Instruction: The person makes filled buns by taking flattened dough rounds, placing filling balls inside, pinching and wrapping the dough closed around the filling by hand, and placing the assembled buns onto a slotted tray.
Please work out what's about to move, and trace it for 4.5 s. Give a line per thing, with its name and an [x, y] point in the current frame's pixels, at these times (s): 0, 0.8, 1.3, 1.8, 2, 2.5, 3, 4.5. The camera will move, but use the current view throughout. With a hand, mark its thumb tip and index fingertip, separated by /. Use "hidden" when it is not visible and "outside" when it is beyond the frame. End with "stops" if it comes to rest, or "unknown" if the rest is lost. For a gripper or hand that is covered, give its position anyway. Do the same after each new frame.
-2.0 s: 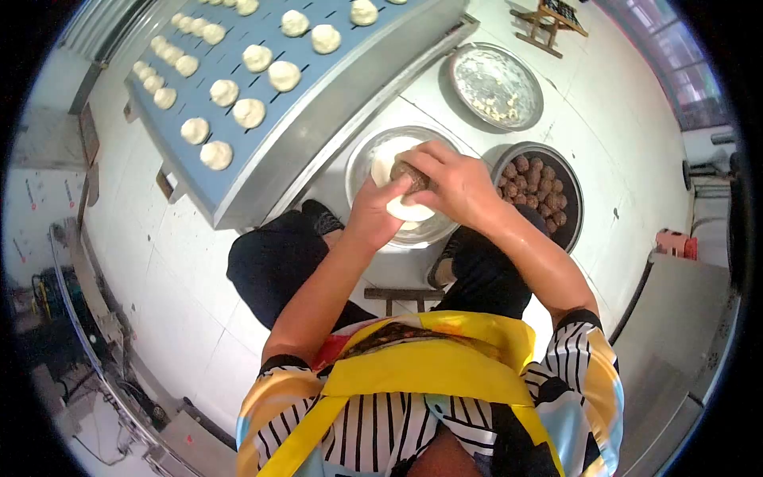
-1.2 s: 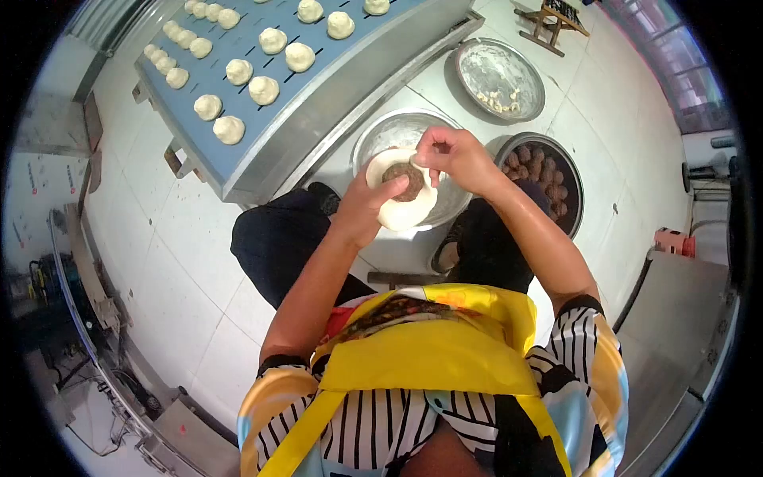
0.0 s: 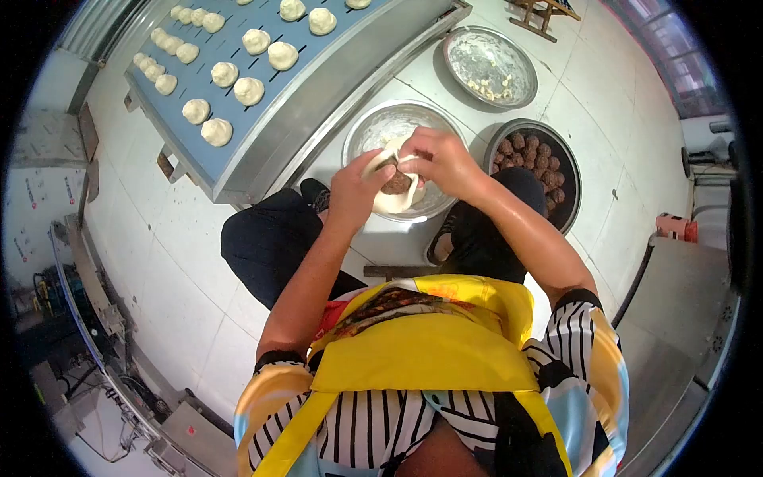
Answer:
white dough wrapper (bun): [392, 185] [389, 183] [392, 183] [389, 171] [389, 171] [392, 174] [388, 160] [381, 179]
brown filling ball: [395, 179] [391, 185] [388, 186] [385, 166] [387, 167] [387, 158] [386, 149] hidden
left hand: [390, 169]/[383, 155] [391, 178]/[392, 160] [385, 178]/[388, 160] [383, 164]/[380, 150] [384, 160]/[378, 148] [387, 162]/[388, 157] [381, 160]/[379, 134] [366, 134]/[396, 154]
right hand: [406, 168]/[404, 159] [401, 175]/[403, 169] [395, 178]/[400, 171] [393, 166]/[400, 147] [402, 169]/[405, 154] [400, 163]/[404, 157] [401, 150]/[403, 146] [388, 184]/[388, 169]

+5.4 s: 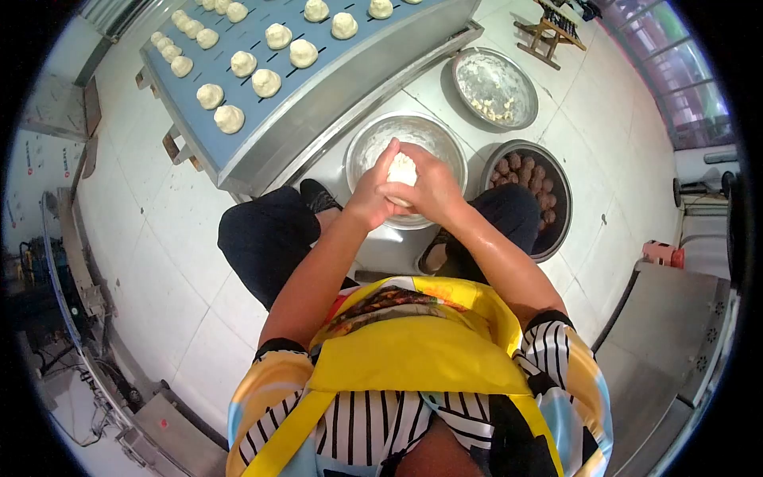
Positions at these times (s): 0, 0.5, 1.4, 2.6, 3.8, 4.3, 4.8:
left hand: [391, 139]/[411, 154] [382, 129]/[413, 138] [378, 132]/[410, 140] [385, 142]/[408, 147] [401, 153]/[407, 147] [375, 138]/[398, 145] [393, 156]/[404, 153]
right hand: [384, 186]/[396, 146] [394, 164]/[396, 148] [385, 179]/[387, 147] [386, 176]/[384, 158] [383, 175]/[380, 160] [379, 166]/[378, 147] [380, 170]/[376, 158]

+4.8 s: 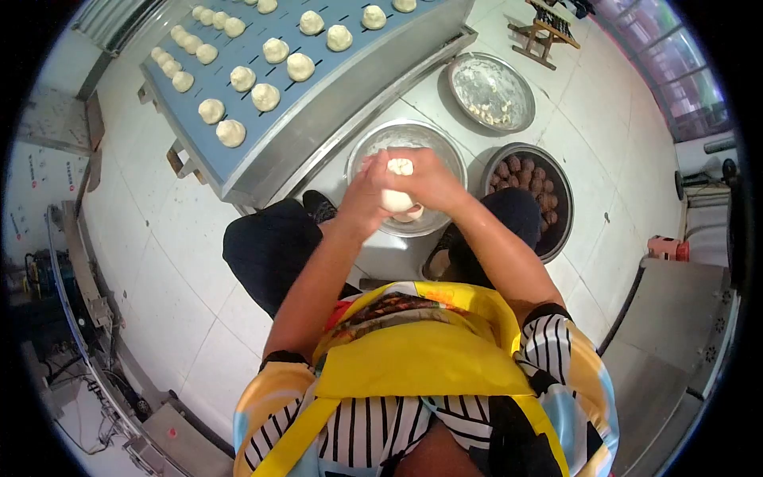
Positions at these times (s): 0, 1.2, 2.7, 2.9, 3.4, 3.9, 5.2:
white dough wrapper (bun): [398, 185] [392, 177] [390, 166] [394, 161] [397, 164] [394, 158] [396, 170]
left hand: [389, 164]/[400, 160] [368, 146]/[396, 148] [350, 133]/[396, 134] [351, 130]/[399, 134] [354, 131]/[401, 137] [364, 123]/[406, 135] [362, 135]/[406, 142]
right hand: [377, 178]/[373, 167] [393, 156]/[403, 147] [396, 188]/[390, 123] [390, 199]/[391, 125] [379, 193]/[386, 137] [379, 179]/[385, 138] [373, 194]/[382, 149]

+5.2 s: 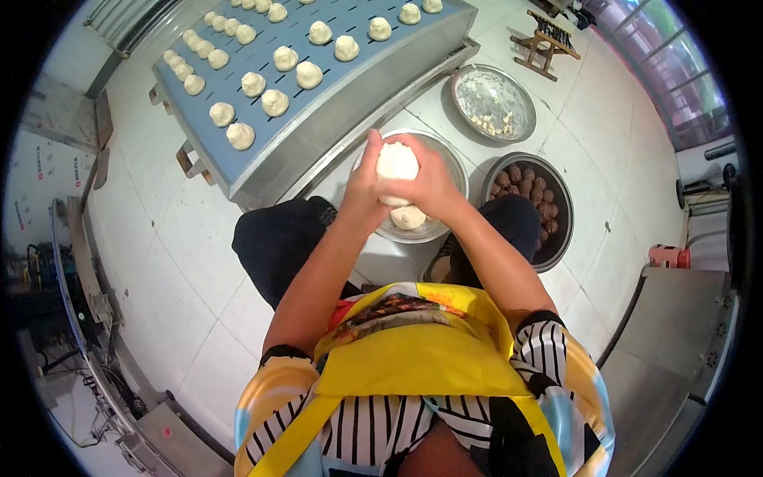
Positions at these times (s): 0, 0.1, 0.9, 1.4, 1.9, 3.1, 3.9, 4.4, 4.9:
white dough wrapper (bun): [397, 169] [397, 167] [454, 171] [510, 196] [415, 178] [353, 7] [348, 19] stops
left hand: [367, 136]/[407, 145] [369, 137]/[408, 140] [433, 137]/[461, 144] [494, 151]/[519, 167] [376, 133]/[419, 139] [282, 136]/[270, 140] stops
right hand: [375, 190]/[385, 150] [375, 189]/[391, 148] [432, 199]/[447, 141] [486, 215]/[512, 165] [400, 203]/[414, 141] [358, 12]/[350, 1] [355, 23]/[341, 19] stops

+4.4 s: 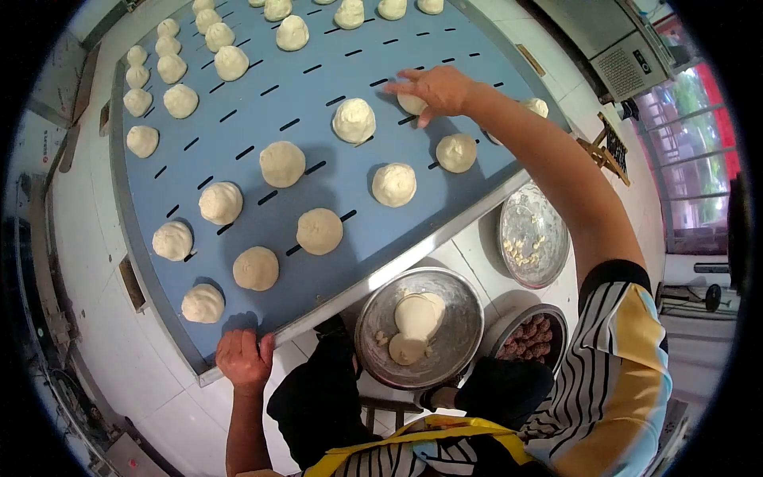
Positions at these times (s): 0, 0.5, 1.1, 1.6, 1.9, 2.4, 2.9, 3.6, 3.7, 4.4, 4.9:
white dough wrapper: [417, 315] [417, 315] [417, 315] [417, 315] [413, 318] [410, 317] [441, 386] [496, 383] [477, 374] [459, 360] [461, 359]
left hand: [270, 333]/[252, 338] [272, 332]/[255, 339] [270, 333]/[254, 344] [271, 331]/[260, 342] [269, 330]/[259, 340] [267, 329]/[258, 338] [264, 383]/[259, 347] [503, 380]/[510, 367] [484, 369]/[489, 358] [468, 347]/[467, 343] [470, 346]/[470, 342]
right hand: [422, 117]/[399, 90] [417, 115]/[398, 92] [414, 59]/[427, 26] [450, 314]/[454, 302] [419, 326]/[428, 307] [411, 321]/[415, 316] [456, 381]/[448, 370] [552, 373]/[551, 372] [528, 374]/[527, 375] [491, 359]/[483, 361] [473, 367]/[482, 363]

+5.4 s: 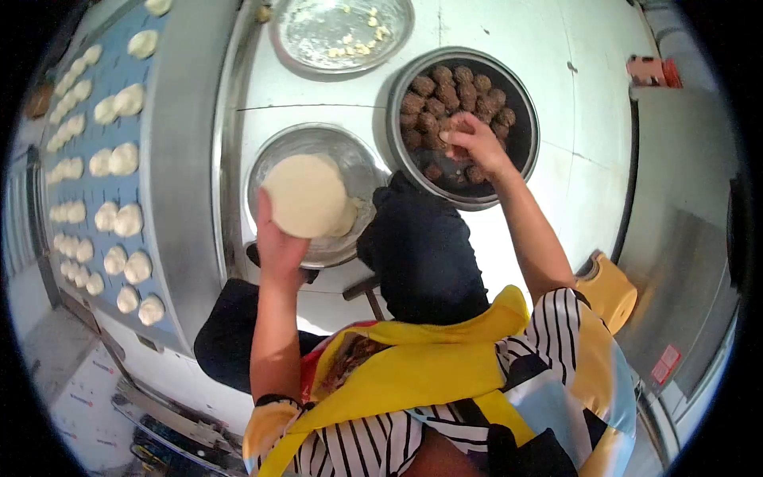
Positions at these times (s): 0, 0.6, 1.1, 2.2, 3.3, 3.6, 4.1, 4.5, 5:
white dough wrapper: [304, 196] [239, 314] [235, 356] [217, 397] [287, 360] [284, 357] [287, 343] [283, 332] [274, 325]
brown filling ball: [451, 135] [234, 344] [219, 367] [209, 410] [272, 378] [268, 381] [275, 360] [274, 351] [266, 345]
left hand: [259, 189]/[292, 172] [190, 315]/[219, 277] [220, 352]/[211, 331] [197, 418]/[200, 386] [263, 366]/[258, 331] [266, 373]/[260, 333] [272, 344]/[262, 314] [271, 331]/[258, 307] [265, 335]/[252, 303]
right hand: [442, 138]/[448, 130] [261, 332]/[226, 308] [217, 410]/[196, 392] outside [264, 349]/[274, 344] [270, 342]/[268, 337] [282, 337]/[281, 330] [283, 332]/[280, 326] [273, 320]/[274, 312]

